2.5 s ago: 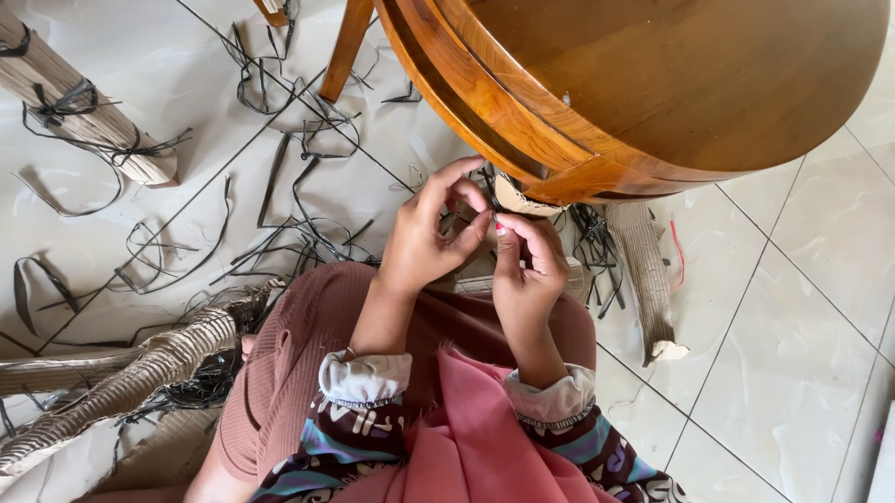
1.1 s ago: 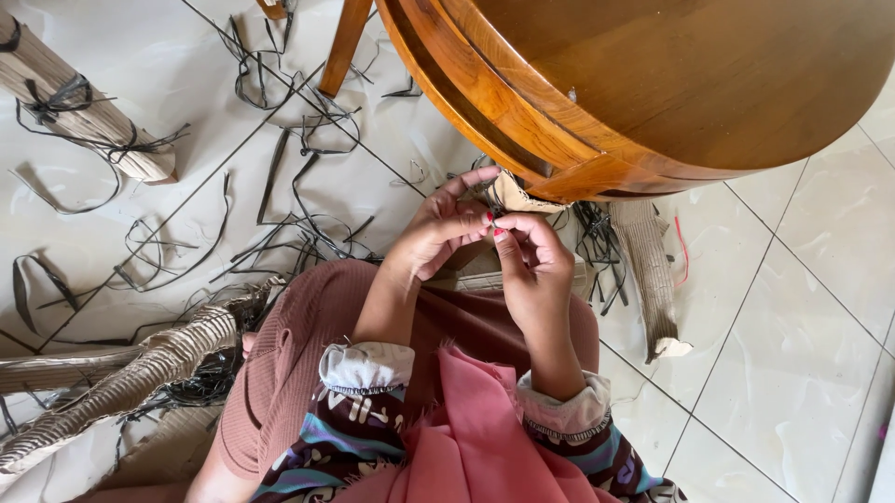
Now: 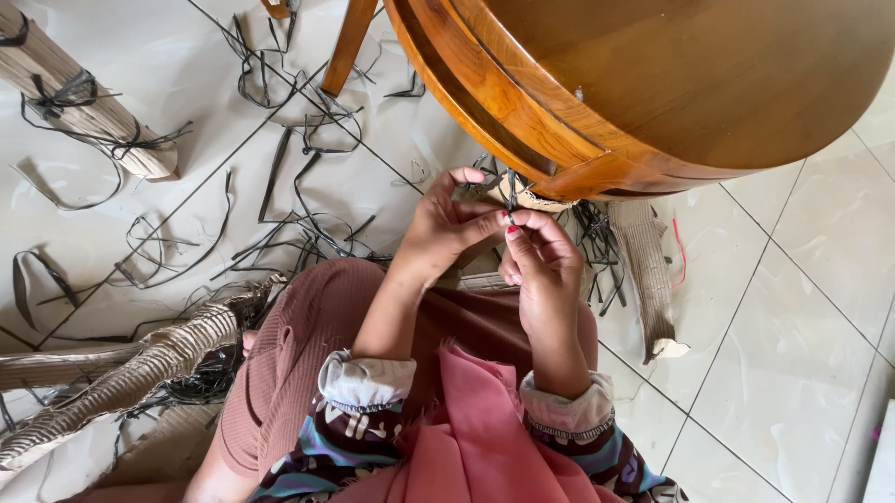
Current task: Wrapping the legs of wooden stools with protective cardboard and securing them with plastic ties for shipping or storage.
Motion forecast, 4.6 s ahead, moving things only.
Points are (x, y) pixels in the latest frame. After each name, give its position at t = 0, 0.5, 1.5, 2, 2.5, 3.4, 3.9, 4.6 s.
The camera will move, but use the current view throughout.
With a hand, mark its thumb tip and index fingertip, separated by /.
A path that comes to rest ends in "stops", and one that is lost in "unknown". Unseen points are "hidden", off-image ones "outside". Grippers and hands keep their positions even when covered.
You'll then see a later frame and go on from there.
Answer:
black plastic tie: (510, 200) (514, 200) (503, 212) (524, 208) (565, 235) stops
black plastic tie: hidden hidden hidden hidden (576, 231) (576, 231) (576, 231) (587, 245)
left hand: (509, 216)/(479, 179) (505, 221)/(483, 174) (481, 217)/(463, 179) (477, 217)/(473, 198) (457, 297)/(461, 279) (443, 311)/(435, 289) (441, 311)/(438, 293) (447, 295)/(450, 282)
right hand: (512, 230)/(510, 220) (510, 232)/(507, 221) (522, 222)/(535, 226) (522, 278)/(526, 263) (468, 305)/(467, 303) (454, 303)/(455, 300) (479, 254)/(486, 253) (570, 256)/(570, 267)

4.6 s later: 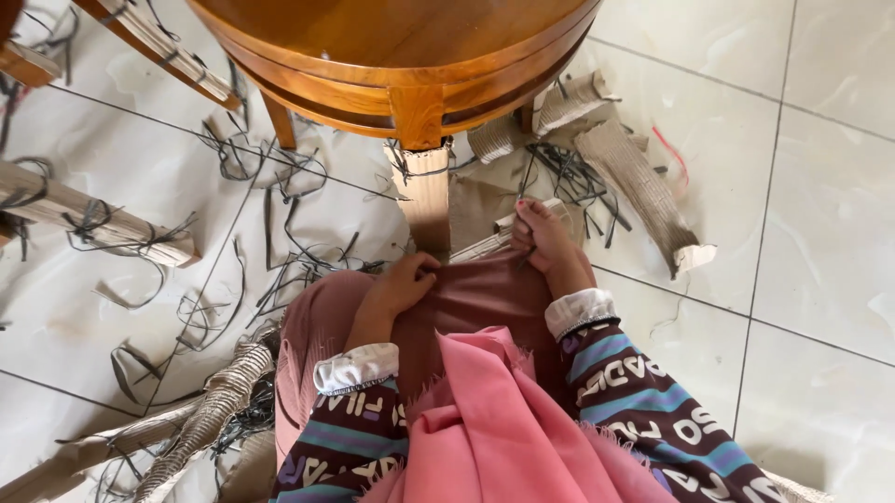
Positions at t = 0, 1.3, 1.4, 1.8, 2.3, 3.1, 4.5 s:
black plastic tie: (526, 182) (432, 354) (435, 402) (662, 467) (562, 282) (461, 187) (427, 173)
left hand: (430, 278)/(434, 267) (214, 426)/(228, 377) (158, 501)/(203, 443) outside (334, 430)/(328, 453) (417, 267)/(393, 230) (375, 216)/(376, 208)
right hand: (523, 198)/(526, 208) (424, 334)/(422, 328) (430, 380)/(425, 368) (657, 392)/(656, 380) (550, 281)/(554, 272) (461, 185)/(459, 165) (444, 187)/(437, 177)

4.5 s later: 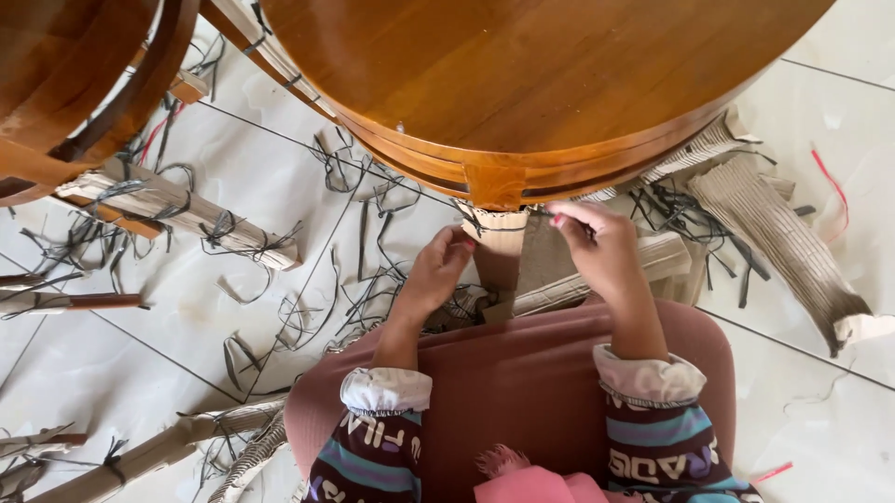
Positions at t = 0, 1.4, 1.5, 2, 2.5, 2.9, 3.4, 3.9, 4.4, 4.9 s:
black plastic tie: (531, 212) (523, 230) (526, 232) (453, 236) (452, 249) (497, 268) (499, 271) (509, 267) (527, 270) (529, 268)
left hand: (472, 247)/(473, 235) (502, 287)/(503, 286) (502, 287)/(503, 288) (458, 243)/(448, 209) (446, 265)/(452, 262) (504, 303)/(504, 303) (523, 303)/(518, 303) (516, 301)/(516, 298) (516, 289)/(519, 287) (514, 287)/(521, 284)
right hand: (549, 225)/(542, 213) (526, 235)/(527, 240) (527, 237)/(531, 240) (523, 221)/(528, 232) (521, 222)/(528, 236) (518, 223)/(528, 238) (529, 225)/(542, 242) (536, 252)/(534, 249) (532, 266)/(532, 262) (535, 266)/(533, 266)

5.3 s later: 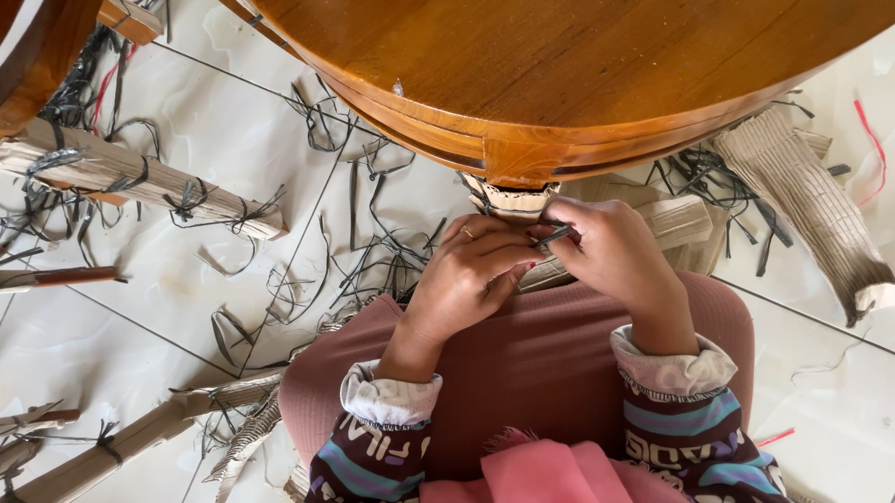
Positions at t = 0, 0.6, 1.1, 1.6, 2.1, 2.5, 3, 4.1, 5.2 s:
black plastic tie: (551, 236) (546, 245) (536, 224) (543, 234) (535, 253) (532, 255) (533, 260) (540, 241) (537, 241)
left hand: (530, 260)/(540, 258) (532, 265)/(540, 262) (512, 245)/(531, 242) (520, 246)/(539, 240) (533, 246)/(542, 239) (531, 244)/(538, 242) (527, 244)/(536, 242) (508, 273)/(528, 247) (511, 273)/(522, 259)
right hand: (555, 236)/(548, 229) (543, 234)/(548, 231) (545, 241)/(553, 238) (540, 265)/(553, 256) (525, 290)/(543, 279) (520, 284)/(544, 280) (523, 276)/(539, 273) (516, 278)/(526, 271) (516, 277)/(527, 273)

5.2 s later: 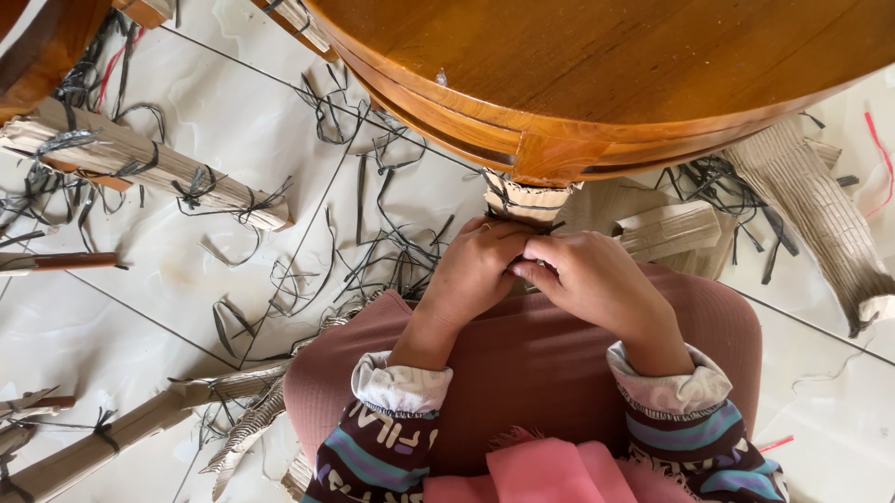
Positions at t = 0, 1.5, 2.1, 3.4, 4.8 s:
black plastic tie: (545, 236) (542, 238) (535, 244) (529, 256) (529, 259)
left hand: (517, 268)/(529, 253) (517, 268)/(527, 255) (515, 265)/(526, 258) (515, 267)/(522, 263) (513, 267)/(519, 270)

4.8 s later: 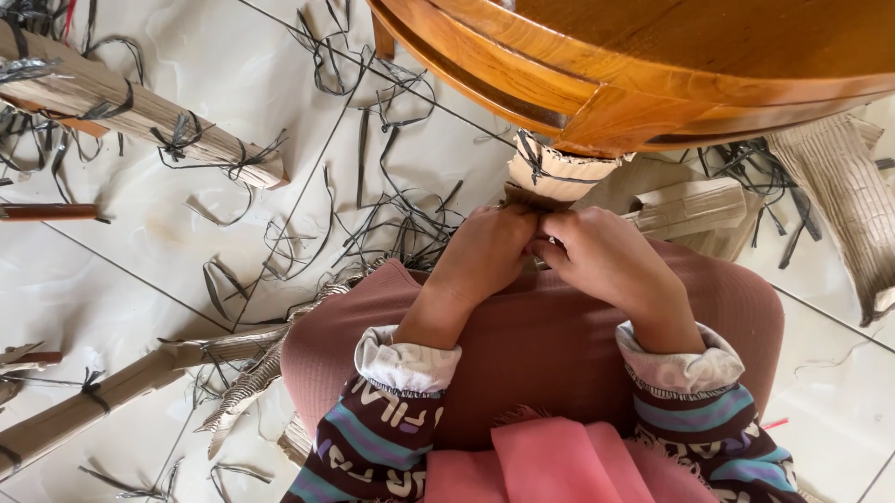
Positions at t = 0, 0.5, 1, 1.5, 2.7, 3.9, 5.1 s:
black plastic tie: (540, 232) (539, 232) (537, 235) (544, 224) (537, 239) (616, 170) (476, 150)
left hand: (521, 239)/(528, 243) (522, 240)/(526, 244) (523, 239)/(515, 253) (528, 237)/(517, 253) (528, 245)/(534, 228) (500, 224)/(505, 219) (408, 132)/(428, 115)
right hand: (540, 250)/(561, 250) (541, 248)/(556, 248) (535, 248)/(546, 248) (546, 242)/(554, 248) (542, 264)/(564, 258) (631, 197)/(626, 194) (602, 166)/(594, 161)

